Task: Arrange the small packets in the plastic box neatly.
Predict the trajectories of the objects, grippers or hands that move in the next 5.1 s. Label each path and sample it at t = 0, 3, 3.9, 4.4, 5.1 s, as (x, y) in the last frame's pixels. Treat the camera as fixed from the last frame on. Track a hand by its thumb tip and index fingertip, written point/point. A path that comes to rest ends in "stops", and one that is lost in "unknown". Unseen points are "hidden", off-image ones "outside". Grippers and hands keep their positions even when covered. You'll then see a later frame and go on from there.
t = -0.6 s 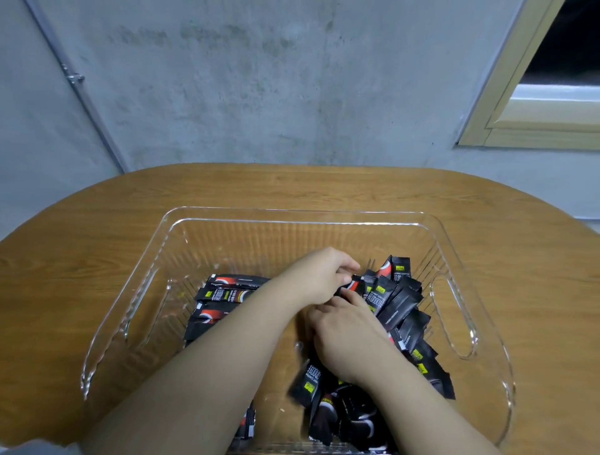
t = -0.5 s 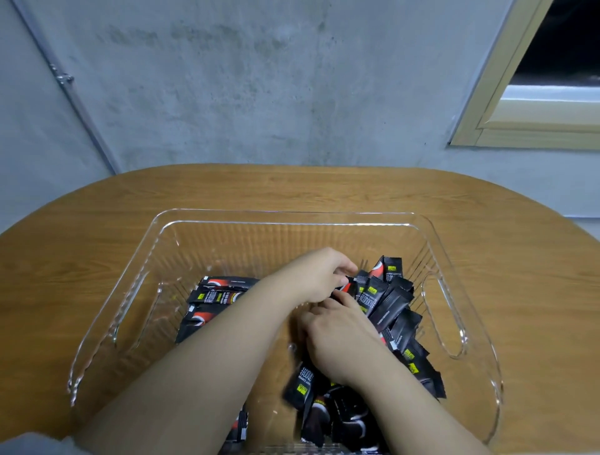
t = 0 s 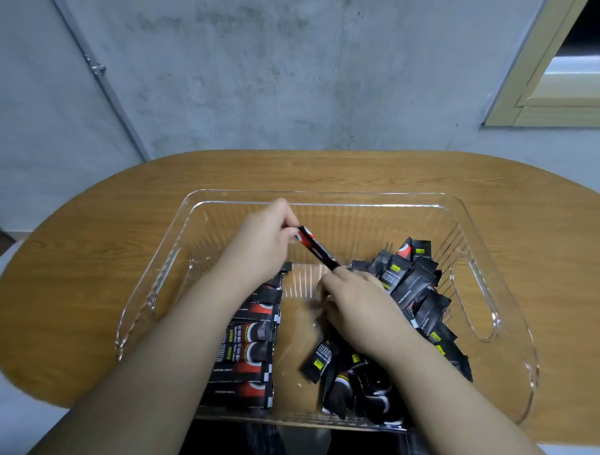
black and red coffee sachet: (318, 249) (246, 363) (269, 262) (267, 261) (272, 259)
left hand: (294, 227)/(296, 231) (219, 347)/(221, 356) (229, 260)/(244, 257) (227, 258)/(243, 252) (248, 264)/(255, 261)
right hand: (327, 300)/(317, 295) (304, 306)/(310, 295) stops

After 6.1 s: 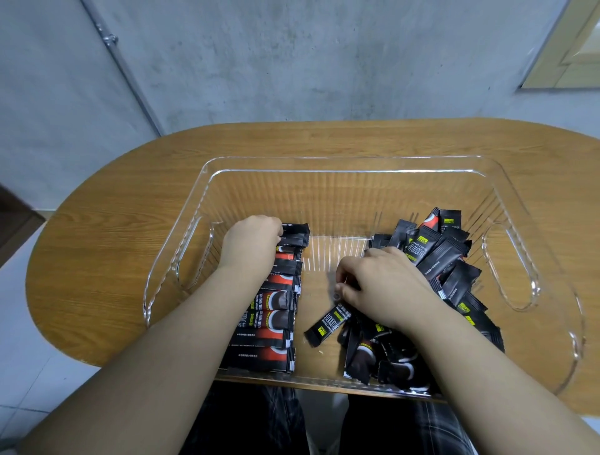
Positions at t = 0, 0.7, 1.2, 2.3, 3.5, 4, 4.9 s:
black and red coffee sachet: (292, 230) (292, 237) (291, 238) (275, 239) stops
black coffee sachet with yellow label: (329, 323) (329, 323) (329, 323) (330, 322) (273, 260) (279, 265) (279, 263)
left hand: (273, 234)/(277, 230) (271, 235)/(278, 230) (269, 231)/(274, 232) (335, 303)/(329, 295) (241, 249)/(270, 243) (266, 259)/(273, 249) (260, 265)/(267, 266)
right hand: (328, 272)/(331, 266) (328, 272)/(333, 265) (328, 272)/(333, 264) (337, 276)/(329, 272) (348, 260)/(340, 255) (344, 259)/(338, 257) (340, 263)/(339, 258)

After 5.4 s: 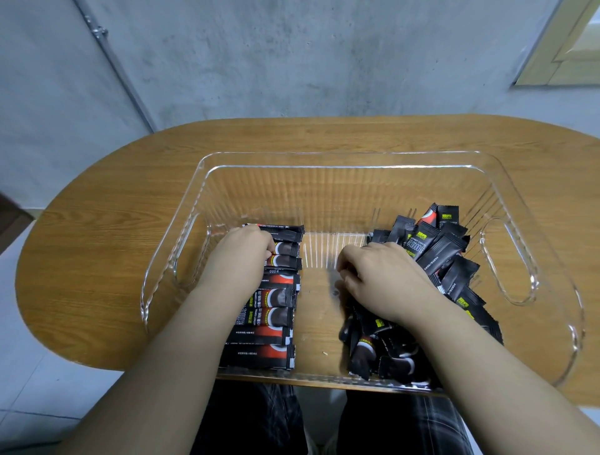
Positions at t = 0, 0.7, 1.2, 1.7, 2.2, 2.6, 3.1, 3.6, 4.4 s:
black coffee sachet with yellow label: (278, 262) (276, 267) (269, 266) (259, 265) stops
black coffee sachet with yellow label: hidden hidden hidden hidden hidden hidden (340, 263) (325, 260) (267, 277)
left hand: (263, 243)/(272, 242) (267, 262)/(273, 244) (277, 265)/(320, 253) (344, 290)/(341, 289) (358, 319)/(345, 310) (342, 283)/(344, 270) (319, 261)/(328, 270) (343, 259)/(339, 234) (255, 270)/(264, 264)
right hand: (339, 260)/(338, 256) (338, 260)/(339, 256) (339, 260)/(339, 259) (345, 260)/(335, 254) (354, 263)/(335, 255) (355, 258)/(345, 246) (351, 256)/(340, 235) (349, 245)/(354, 256) (348, 252)/(344, 254)

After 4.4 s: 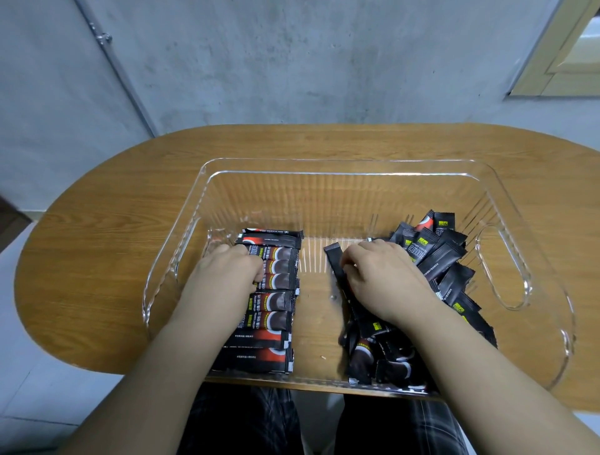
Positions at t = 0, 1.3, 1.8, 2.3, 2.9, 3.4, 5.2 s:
black and red coffee sachet: (337, 266) (336, 245) (302, 292) (266, 341) hidden hidden hidden
left hand: (255, 274)/(264, 269) (317, 236)/(325, 235) unknown
right hand: (347, 257)/(343, 259) (362, 259)/(354, 245) (355, 259)/(348, 239) (354, 260)/(345, 240) (356, 261)/(346, 241) (359, 264)/(347, 244) (353, 260)/(340, 249)

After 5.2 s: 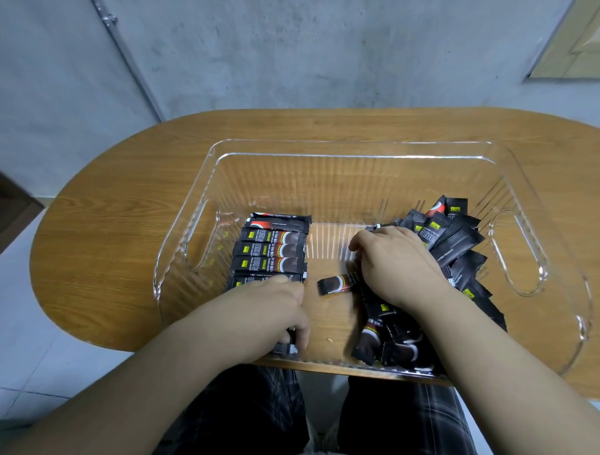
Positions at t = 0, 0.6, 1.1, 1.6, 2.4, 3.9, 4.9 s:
black coffee sachet with yellow label: (341, 283) (341, 283) (341, 284) (316, 261) (280, 230) (269, 237) (269, 237)
right hand: (361, 245)/(347, 234) (358, 246)/(347, 234) (362, 246)/(347, 232) (363, 245)/(350, 229) (363, 244)/(349, 228) (357, 257)/(347, 239) (380, 265)/(373, 268)

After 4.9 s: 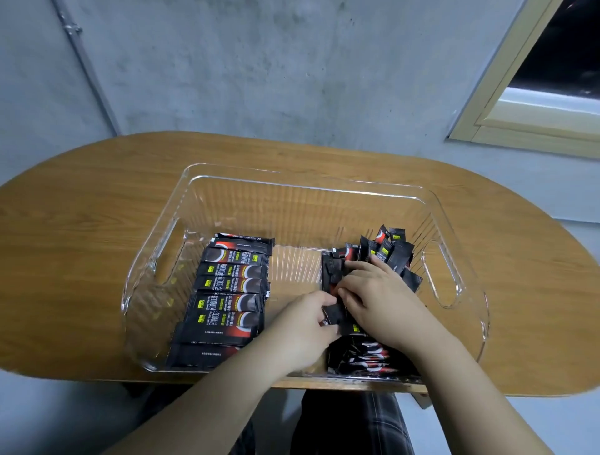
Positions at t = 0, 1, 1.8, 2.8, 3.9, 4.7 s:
black coffee sachet with yellow label: (345, 326) (285, 303) (234, 302) (242, 300) (242, 300) hidden
black and red coffee sachet: (337, 313) (314, 295) (316, 295) (240, 314) (236, 316) hidden
left hand: (340, 322)/(340, 294) (278, 293)/(291, 287) (217, 283)/(226, 288) (235, 313)/(243, 285) (240, 303)/(245, 291) (328, 274)/(336, 266)
right hand: (337, 285)/(331, 288) (330, 284)/(336, 293) (333, 282)/(338, 294) (336, 275)/(327, 279) (333, 278)/(327, 280) (361, 290)/(331, 281)

